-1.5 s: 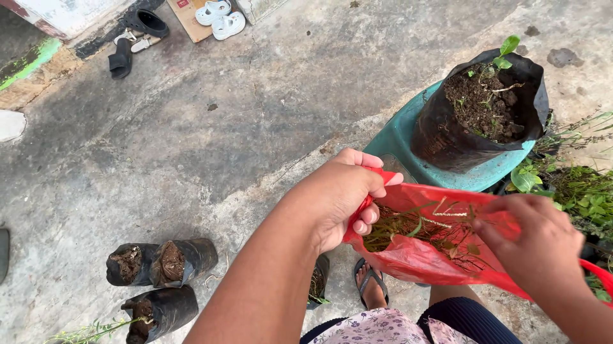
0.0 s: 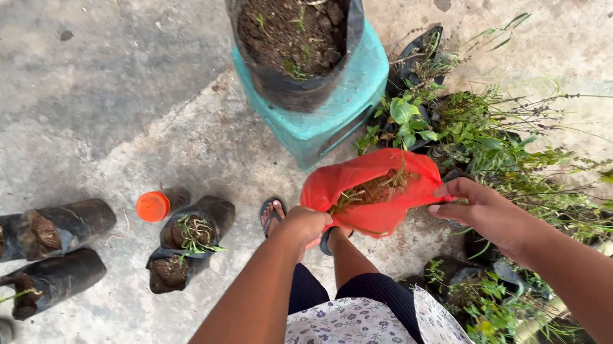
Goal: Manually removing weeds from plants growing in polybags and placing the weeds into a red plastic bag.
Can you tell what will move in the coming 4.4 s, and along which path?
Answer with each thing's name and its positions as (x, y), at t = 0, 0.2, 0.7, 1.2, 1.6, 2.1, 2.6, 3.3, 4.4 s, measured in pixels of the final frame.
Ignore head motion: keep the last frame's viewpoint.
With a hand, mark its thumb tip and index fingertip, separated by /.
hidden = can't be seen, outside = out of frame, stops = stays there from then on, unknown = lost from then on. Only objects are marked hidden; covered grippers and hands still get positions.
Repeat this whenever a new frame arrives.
red plastic bag of weeds: (372, 191) (379, 180) (368, 177) (351, 173) (332, 172) stops
black polybag with small seedling: (292, 43) (292, 43) (292, 43) (292, 43) (292, 43) (292, 43) (298, 41) (300, 91) (231, 252)
left hand: (330, 218)/(325, 220) (345, 212)/(343, 214) (351, 186)/(354, 190) (311, 163)/(312, 163) (235, 39)/(226, 56) (254, 31)/outside (235, 44)/(245, 38) (240, 106)/(238, 102) (180, 278)/(179, 281)
right hand: (430, 207)/(432, 200) (452, 208)/(448, 207) (473, 206)/(458, 208) (449, 177)/(433, 198) (386, 107)/(387, 131) (346, 82)/(371, 109) (345, 94)/(371, 109) (373, 111)/(381, 123) (314, 236)/(327, 244)

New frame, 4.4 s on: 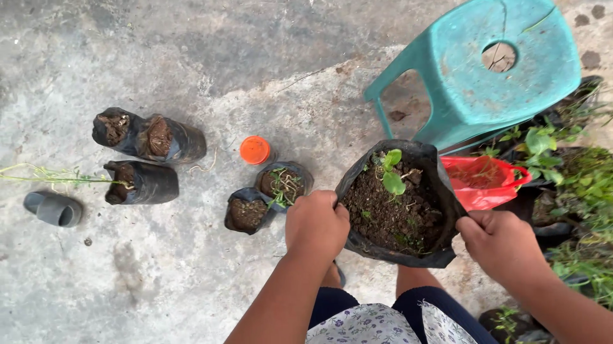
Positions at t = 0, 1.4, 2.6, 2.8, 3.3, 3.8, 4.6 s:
black polybag with small seedling: (396, 204) (313, 133) (328, 144) stops
left hand: (341, 208)/(334, 212) (277, 142)/(274, 145) (279, 168)/(269, 166) (275, 168)/(267, 168) (273, 171)/(263, 169) (274, 157)/(265, 152) (450, 234)/(433, 225)
right hand: (463, 223)/(469, 236) (350, 144)/(355, 152) (355, 174)/(352, 177) (345, 174)/(349, 187) (365, 191)/(359, 206) (449, 227)/(434, 234) outside

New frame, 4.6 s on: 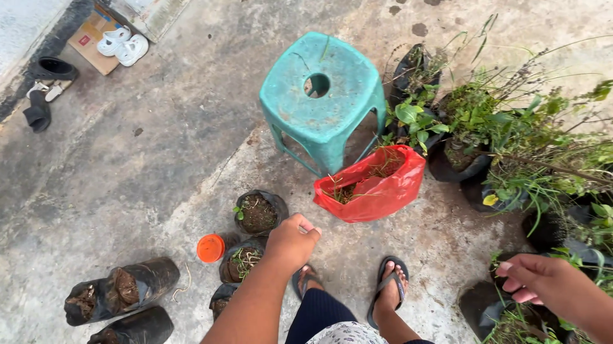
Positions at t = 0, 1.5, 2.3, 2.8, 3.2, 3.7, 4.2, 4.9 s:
black polybag with broad-leafed plant: (414, 124) (414, 124) (409, 161) (407, 163) (408, 158) (427, 130) (432, 59) (351, 42)
bunch of leafy weeds: hidden (416, 101) (416, 101) (416, 118) (412, 114) (437, 64) outside outside
left hand: (319, 233)/(310, 233) (395, 141)/(389, 137) (399, 141)/(390, 147) (389, 139)/(385, 146) (389, 142)/(383, 146) (402, 118)/(394, 123) (390, 48)/(385, 57) (299, 30)/(297, 38)
right hand: (504, 266)/(505, 277) (439, 156)/(437, 165) (417, 174)/(422, 186) (426, 178)/(427, 189) (433, 171)/(434, 179) (460, 154)/(458, 165) (485, 76)/(483, 91) (403, 28)/(410, 43)

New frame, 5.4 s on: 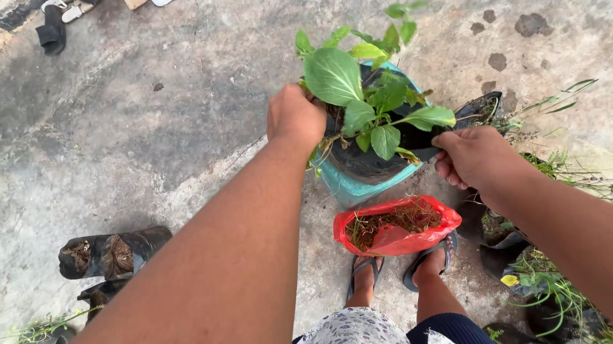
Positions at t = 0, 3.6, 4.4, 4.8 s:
bunch of leafy weeds: (359, 48) (343, 101) (348, 77) (354, 80)
left hand: (320, 100)/(312, 97) (386, 177)/(397, 127) (317, 109)/(330, 96) (325, 113)/(344, 103)
right hand: (437, 140)/(439, 163) (523, 64)/(506, 57) (409, 165)/(417, 147) (407, 163)/(417, 148)

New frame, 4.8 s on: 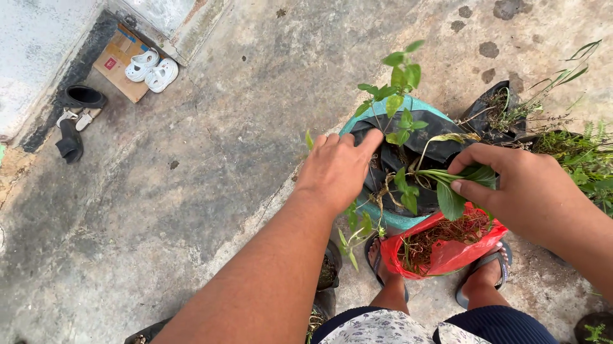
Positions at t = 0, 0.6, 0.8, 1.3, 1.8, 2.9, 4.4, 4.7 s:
bunch of leafy weeds: (383, 129) (339, 121) (316, 148) (313, 210) (369, 232) (387, 254) (396, 239) (432, 244)
left hand: (358, 160)/(374, 146) (368, 172)/(366, 145) (364, 173)/(361, 159) (366, 182)/(362, 178) (368, 187)/(358, 181) (395, 192)/(371, 191) (392, 217)/(384, 210) (355, 200)/(343, 175)
right hand: (455, 191)/(459, 173) (447, 192)/(451, 175) (449, 193)/(454, 176) (448, 196)/(452, 180) (396, 234)/(398, 225) (398, 269)/(397, 194) (390, 192)/(383, 201) (406, 192)/(398, 199)

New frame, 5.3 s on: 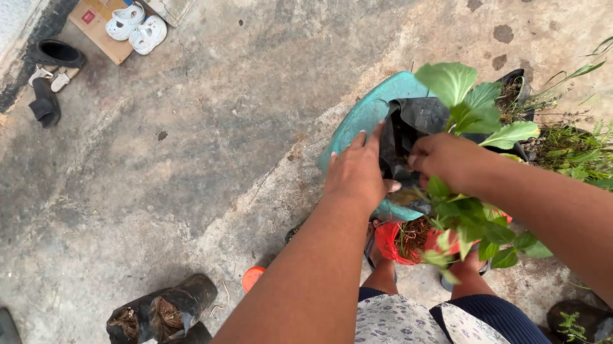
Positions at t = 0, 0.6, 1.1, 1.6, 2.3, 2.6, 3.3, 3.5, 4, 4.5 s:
black polybag with broad-leafed plant: (436, 139) (445, 148) (446, 145) (447, 141) (440, 143) (442, 143) (440, 143) (441, 143) (443, 148) (435, 142)
bunch of leafy weeds: (465, 220) (448, 248) (442, 251) (439, 247) (424, 228) (420, 232) (416, 237) (417, 238) (422, 241) (423, 227)
left hand: (394, 189)/(377, 118) (381, 164)/(384, 137) (383, 159)/(386, 139) (382, 158)/(386, 144) (397, 185)/(390, 117) (376, 160)/(386, 132) (381, 162)/(384, 142) (382, 160)/(386, 137) (418, 145)/(381, 111) (363, 152)/(365, 123)
right hand: (410, 163)/(412, 165) (400, 179)/(405, 181) (398, 170)/(401, 178) (399, 166)/(398, 179) (406, 174)/(410, 178) (395, 168)/(400, 178) (397, 167)/(396, 177) (399, 168)/(396, 176) (407, 185)/(405, 194) (410, 168)/(401, 177)

